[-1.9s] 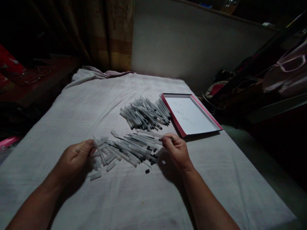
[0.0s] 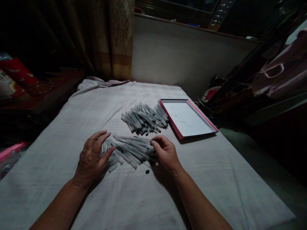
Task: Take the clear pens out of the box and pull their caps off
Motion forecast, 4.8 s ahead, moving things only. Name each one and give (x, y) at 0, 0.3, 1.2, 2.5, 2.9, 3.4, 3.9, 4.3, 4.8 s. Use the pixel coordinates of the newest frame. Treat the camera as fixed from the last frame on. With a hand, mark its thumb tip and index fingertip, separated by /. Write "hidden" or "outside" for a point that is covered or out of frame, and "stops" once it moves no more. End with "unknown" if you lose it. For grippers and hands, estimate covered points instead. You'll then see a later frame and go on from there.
clear plastic pen: (135, 140) (131, 147) (134, 149) (134, 152) (134, 153) (130, 150) (134, 151) (118, 146) (120, 138)
left hand: (112, 146)/(110, 134) (117, 152)/(118, 149) (121, 154)/(119, 154) (120, 157)/(119, 160) (122, 158)/(120, 161) (117, 155)/(115, 160) (119, 157)/(119, 159) (109, 150)/(107, 150) (109, 149)/(109, 146)
right hand: (152, 142)/(152, 142) (145, 145)/(146, 147) (149, 147)/(147, 146) (151, 149)/(149, 149) (148, 148)/(150, 152) (153, 145)/(152, 145) (151, 148)/(147, 147) (163, 137)/(162, 139) (155, 146)/(155, 150)

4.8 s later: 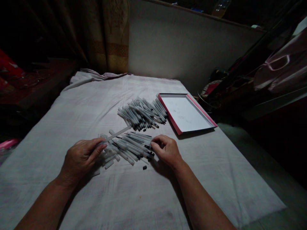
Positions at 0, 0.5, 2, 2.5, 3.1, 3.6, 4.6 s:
clear plastic pen: (115, 135) (134, 151) hidden hidden hidden hidden hidden
clear plastic pen: hidden hidden (149, 121) (130, 142) (130, 146) stops
left hand: (103, 146)/(104, 143) (126, 160)/(123, 156) (97, 139)/(101, 141) (111, 148)/(112, 138) (113, 150)/(114, 150) (109, 148)/(112, 152) (110, 148)/(112, 151)
right hand: (152, 143)/(152, 146) (144, 143)/(150, 159) (154, 126)/(154, 125) (146, 144)/(146, 146) (150, 143)/(148, 143) (151, 145)/(149, 148) (149, 146)/(148, 145)

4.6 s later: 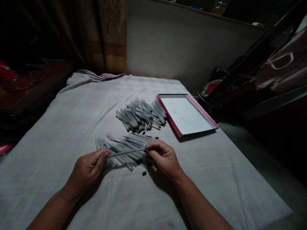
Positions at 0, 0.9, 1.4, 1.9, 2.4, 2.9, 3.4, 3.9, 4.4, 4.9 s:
clear plastic pen: (127, 152) (127, 153) (127, 153) (127, 152) (128, 152) (115, 147) (125, 152) (91, 132) (129, 151) (135, 158)
left hand: (107, 154)/(110, 156) (108, 155)/(110, 156) (107, 155)/(111, 156) (107, 154)/(111, 156) (107, 154)/(111, 156) (100, 149)/(101, 153) (105, 154)/(108, 156) (68, 137)/(74, 138) (112, 154)/(114, 151) (125, 164)/(125, 163)
right hand: (149, 151)/(148, 149) (147, 150)/(146, 148) (146, 150)/(146, 149) (150, 148)/(150, 147) (147, 146)/(150, 159) (151, 149)/(147, 147) (147, 151)/(143, 153) (157, 143)/(156, 147) (148, 148)/(148, 160) (147, 146)/(153, 163)

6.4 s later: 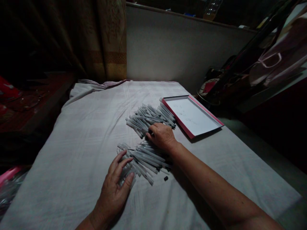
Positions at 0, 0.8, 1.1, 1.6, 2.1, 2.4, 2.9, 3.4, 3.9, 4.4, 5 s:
left hand: (129, 173)/(131, 161) (133, 170)/(134, 163) (139, 170)/(137, 166) (138, 171)/(139, 171) unknown
right hand: (146, 134)/(149, 132) (163, 147)/(166, 163) (167, 145)/(173, 160) (167, 150)/(167, 158) (166, 151)/(165, 158) (166, 148)/(167, 157) (164, 153)/(162, 157) (165, 152)/(160, 154) (166, 152)/(161, 152) (165, 153)/(163, 154) (163, 154)/(160, 155)

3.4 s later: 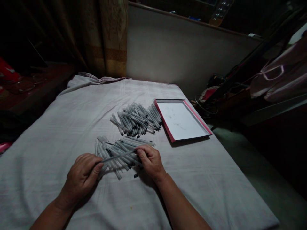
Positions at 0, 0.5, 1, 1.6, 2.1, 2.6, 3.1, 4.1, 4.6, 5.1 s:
clear plastic pen: (118, 156) (120, 155) (120, 157) (118, 153) (120, 153) (105, 143) (125, 153) (131, 142) hidden hidden
left hand: (100, 163)/(103, 163) (102, 162)/(104, 163) (102, 162)/(103, 166) (100, 160)/(103, 161) (100, 159)/(102, 160) (89, 153)/(92, 151) (108, 163)/(112, 157) (90, 150)/(93, 147) stops
right hand: (137, 150)/(133, 151) (138, 150)/(135, 150) (138, 151)/(135, 151) (137, 152)/(134, 153) (144, 145)/(143, 148) (147, 144)/(146, 146) (139, 149)/(141, 157) (143, 146)/(141, 146) (155, 134)/(154, 130) (155, 133)/(153, 133)

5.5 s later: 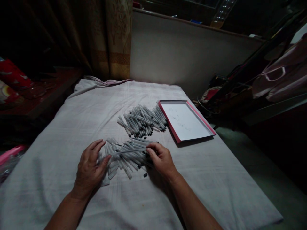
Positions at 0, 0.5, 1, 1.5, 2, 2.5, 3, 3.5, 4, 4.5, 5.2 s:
left hand: (107, 155)/(106, 143) (112, 160)/(115, 157) (111, 161)/(114, 161) (112, 161)/(114, 159) (112, 161)/(114, 159) (112, 161)/(115, 159) (113, 162)/(115, 160) (113, 161)/(116, 160) (111, 162)/(114, 162) (111, 160)/(113, 158) (113, 161)/(115, 159)
right hand: (149, 148)/(146, 149) (143, 150)/(145, 154) (146, 153)/(143, 154) (146, 152)/(144, 155) (146, 154)/(143, 152) (145, 154)/(143, 151) (146, 153)/(146, 153) (146, 154)/(145, 152) (150, 153)/(149, 153) (154, 148)/(150, 147) (149, 151)/(148, 158)

